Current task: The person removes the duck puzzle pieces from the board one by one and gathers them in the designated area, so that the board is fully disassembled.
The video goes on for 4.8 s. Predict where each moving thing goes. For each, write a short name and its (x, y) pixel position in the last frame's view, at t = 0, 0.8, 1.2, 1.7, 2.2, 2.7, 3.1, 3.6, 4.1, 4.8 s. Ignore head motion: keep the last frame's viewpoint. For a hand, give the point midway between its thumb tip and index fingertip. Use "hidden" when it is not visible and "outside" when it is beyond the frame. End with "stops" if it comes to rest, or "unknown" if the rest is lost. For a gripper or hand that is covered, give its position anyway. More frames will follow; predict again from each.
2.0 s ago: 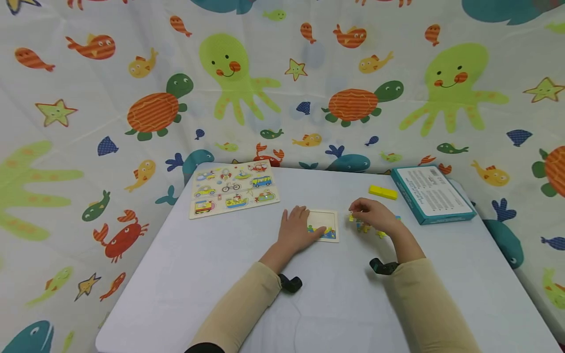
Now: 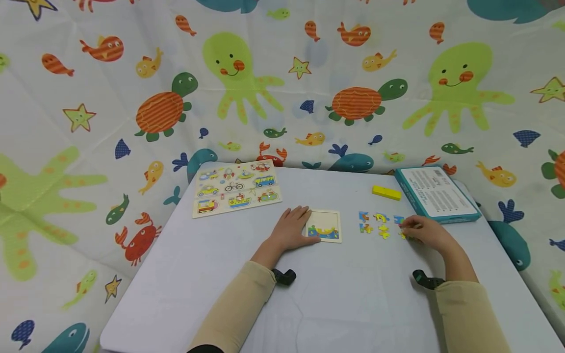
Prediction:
blue and green corner puzzle piece: (313, 232) (313, 232) (313, 232) (313, 232) (313, 232) (313, 232) (313, 233) (313, 231) (315, 229) (336, 224)
right hand: (397, 229) (346, 213) (317, 218) (310, 225) (309, 228) (309, 227) (308, 227) (309, 226) (312, 222) (333, 216)

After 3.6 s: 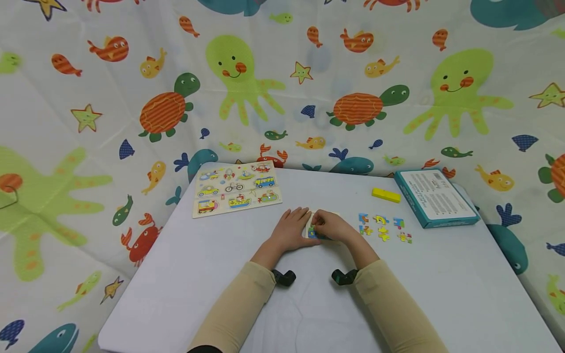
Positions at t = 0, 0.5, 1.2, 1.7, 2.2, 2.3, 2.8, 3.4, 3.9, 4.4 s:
blue and green corner puzzle piece: (313, 232) (315, 230) (336, 226) (357, 232) (368, 243) stops
right hand: (309, 227) (312, 224) (333, 218) (354, 226) (365, 236) (365, 238) (364, 240) (363, 240) (360, 234) (338, 225)

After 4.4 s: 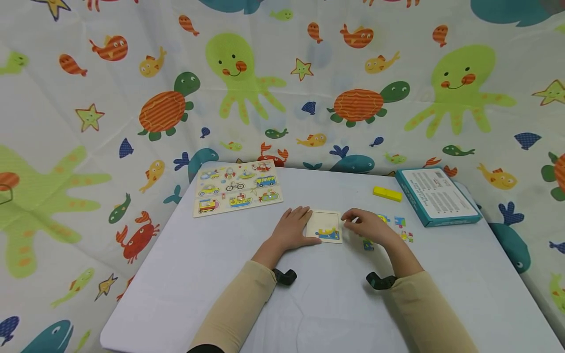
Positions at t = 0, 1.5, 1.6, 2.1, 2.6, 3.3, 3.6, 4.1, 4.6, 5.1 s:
yellow and blue edge puzzle piece: (324, 234) (322, 235) (322, 235) (322, 234) (323, 234) (325, 231) (333, 228) (367, 230) (390, 236) (391, 248)
right hand: (339, 224) (316, 232) (316, 232) (316, 231) (316, 229) (320, 225) (329, 222) (362, 224) (387, 234) (386, 245)

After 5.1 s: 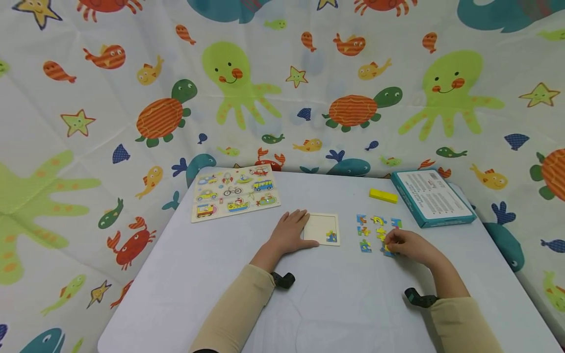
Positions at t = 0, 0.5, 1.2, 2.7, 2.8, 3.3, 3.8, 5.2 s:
right hand: (382, 246) (382, 248) (378, 240) (323, 226) (322, 227) (322, 232) stops

